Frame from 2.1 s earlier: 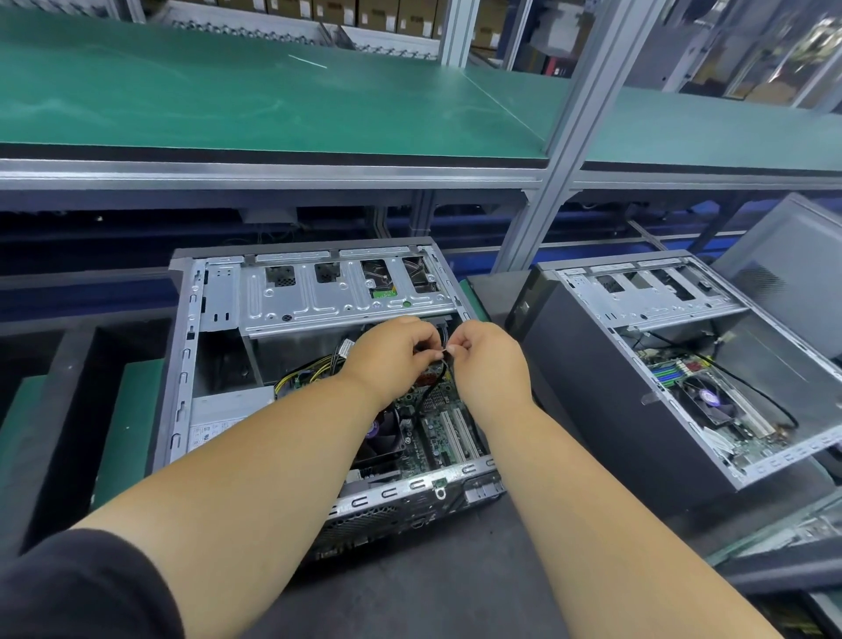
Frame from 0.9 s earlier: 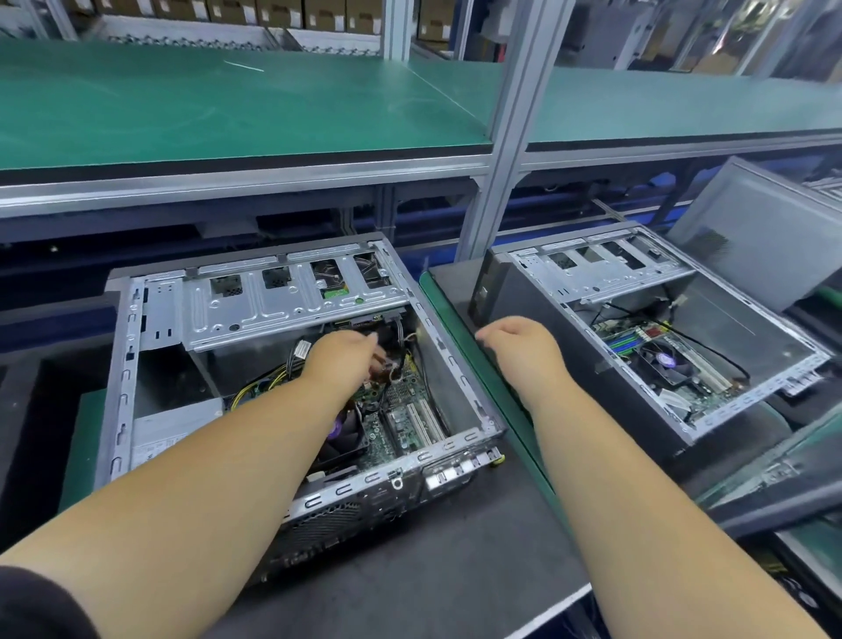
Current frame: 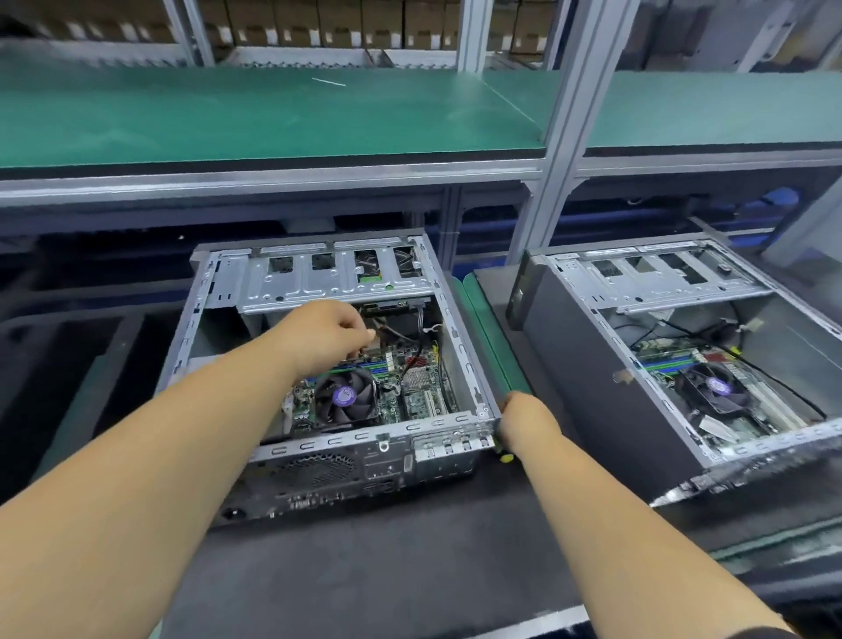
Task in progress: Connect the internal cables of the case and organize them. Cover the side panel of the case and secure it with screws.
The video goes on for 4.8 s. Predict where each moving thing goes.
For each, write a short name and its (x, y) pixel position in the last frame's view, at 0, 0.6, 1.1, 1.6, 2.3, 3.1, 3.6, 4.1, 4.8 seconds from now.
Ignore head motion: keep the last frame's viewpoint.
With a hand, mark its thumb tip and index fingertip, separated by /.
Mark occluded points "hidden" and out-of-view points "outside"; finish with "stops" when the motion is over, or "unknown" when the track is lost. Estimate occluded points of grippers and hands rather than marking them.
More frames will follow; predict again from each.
yellow and black screwdriver: (507, 455) (395, 336) outside outside outside outside outside stops
left hand: (374, 330)/(362, 349) (290, 356)/(303, 364) outside outside outside outside unknown
right hand: (506, 429)/(505, 423) (397, 320)/(413, 345) outside outside outside outside unknown

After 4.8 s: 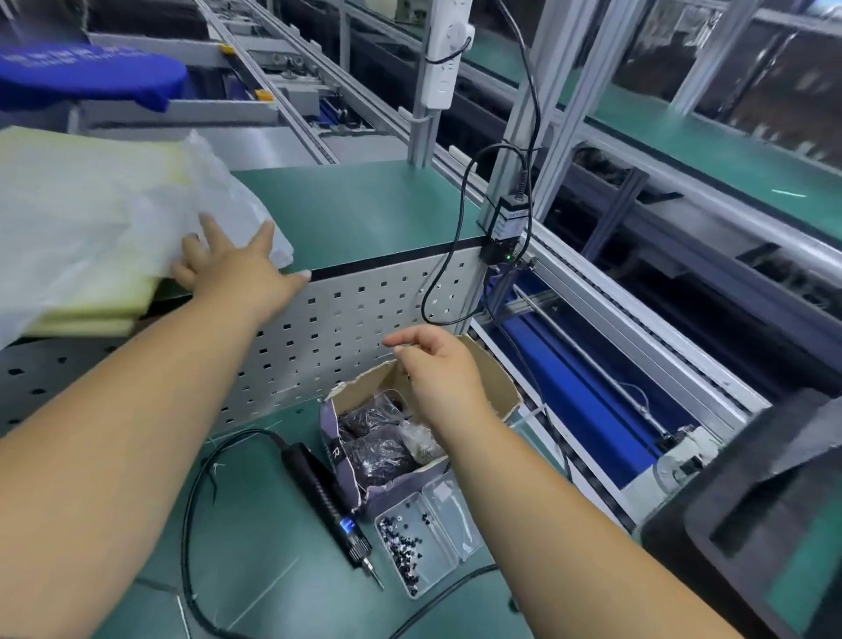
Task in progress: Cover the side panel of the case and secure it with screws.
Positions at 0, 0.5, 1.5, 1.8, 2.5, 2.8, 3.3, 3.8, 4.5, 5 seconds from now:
white foam wrapping sheet: (230, 211) (277, 231) outside outside outside outside outside outside outside outside
left hand: (305, 272)/(268, 229) (272, 273)/(300, 253) outside outside outside outside outside outside outside outside
right hand: (402, 350)/(383, 342) (430, 338)/(412, 328) outside outside outside outside outside outside outside outside

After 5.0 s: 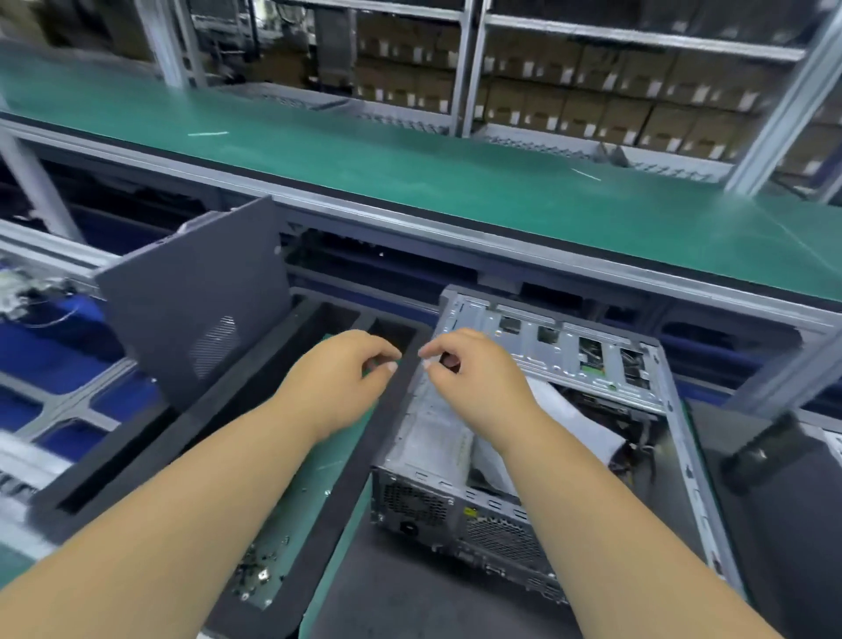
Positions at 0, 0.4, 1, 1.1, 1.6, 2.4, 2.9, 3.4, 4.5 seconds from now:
dark gray vented side panel: (204, 300) (204, 300) (210, 305) (208, 308) (175, 297) (232, 190) (356, 321) (509, 400) (535, 412)
left hand: (390, 363)/(400, 354) (250, 324)/(267, 311) (171, 260)/(155, 255) (175, 266)/(172, 278) (125, 237)/(127, 250) (94, 215)/(130, 204) (125, 243)/(206, 257) (354, 350)/(375, 373) (423, 400)/(444, 393)
right hand: (428, 362)/(416, 355) (292, 335)/(279, 331) (212, 306)/(204, 300) (212, 306)/(203, 301) (195, 304)/(176, 300) (238, 268)/(266, 253) (434, 383)/(443, 346) (676, 446)/(655, 415) (647, 431)/(688, 428)

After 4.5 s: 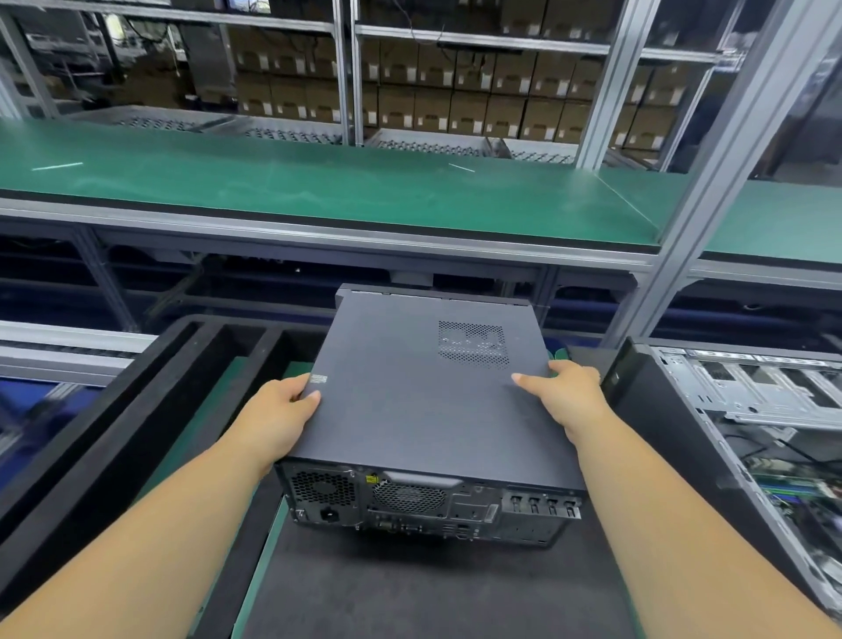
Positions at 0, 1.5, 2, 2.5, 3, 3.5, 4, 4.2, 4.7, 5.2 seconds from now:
dark gray vented side panel: (432, 382) (424, 389) (418, 387) (419, 381) (429, 387) (412, 391) (346, 409) (346, 409) hidden hidden
left hand: (315, 390)/(336, 380) (343, 405)/(318, 361) (389, 490)/(398, 390) (392, 477)/(398, 381) (376, 473)/(333, 373) (326, 442)/(309, 379) outside/(0, 495) outside outside outside
right hand: (513, 374)/(549, 366) (506, 389)/(554, 359) (465, 516)/(460, 390) (467, 506)/(457, 386) (517, 497)/(550, 397) (459, 470)/(476, 378) (158, 488)/(139, 495) outside outside outside

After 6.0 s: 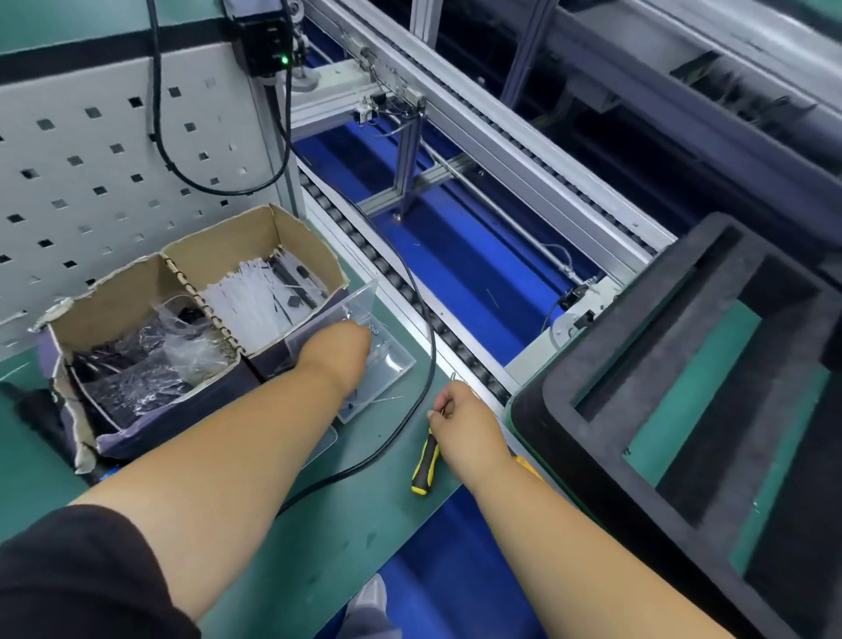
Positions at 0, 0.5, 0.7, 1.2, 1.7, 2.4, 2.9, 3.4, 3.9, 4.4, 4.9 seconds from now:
yellow and black screwdriver: (430, 448) (444, 448) (447, 449) (454, 447) (453, 427) (460, 408) (457, 361) (680, 432) outside outside hidden
small silver screw: hidden hidden hidden hidden hidden hidden (408, 318) (563, 336) outside outside outside
left hand: (338, 371)/(354, 356) (342, 354)/(361, 345) (344, 352)/(355, 349) (342, 358)/(352, 353) (337, 358)/(356, 348) (368, 338)/(369, 344) (404, 301)/(401, 325) (557, 338)/(565, 337) outside outside outside
right hand: (434, 411)/(435, 412) (446, 414)/(448, 414) (450, 414)/(450, 413) (454, 410)/(455, 411) (456, 396)/(453, 389) (451, 376)/(465, 356) (446, 355)/(441, 351) (629, 422)/(634, 414) outside outside outside

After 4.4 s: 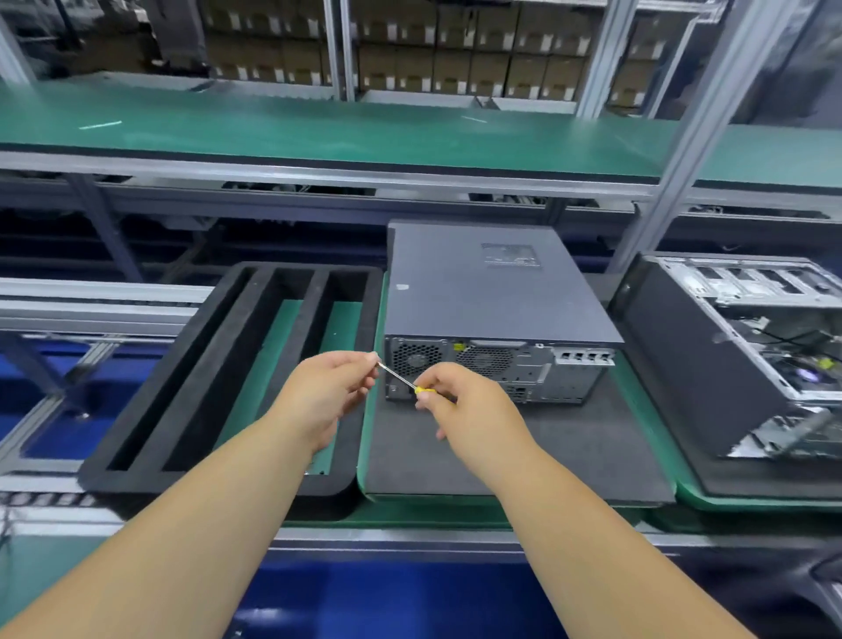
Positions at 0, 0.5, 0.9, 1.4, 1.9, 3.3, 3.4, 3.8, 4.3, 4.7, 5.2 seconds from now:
yellow and black screwdriver: (422, 391) (575, 387) (630, 390) (630, 389) (628, 385) (630, 390) (629, 392) (633, 390) (633, 391) (636, 384) (632, 390)
small silver screw: (378, 361) (540, 335) (609, 346) stops
left hand: (373, 356)/(380, 364) (519, 339)/(523, 342) (579, 344)/(587, 317) (601, 352)/(624, 328) stops
right hand: (424, 391)/(417, 391) (567, 394)/(573, 390) (627, 389)/(624, 396) (631, 389)/(623, 393) (621, 379)/(630, 393) (642, 381)/(629, 407) (647, 381)/(622, 405) (652, 380)/(631, 404) (652, 379)/(631, 405) (638, 380)/(650, 405) (626, 387)/(639, 416)

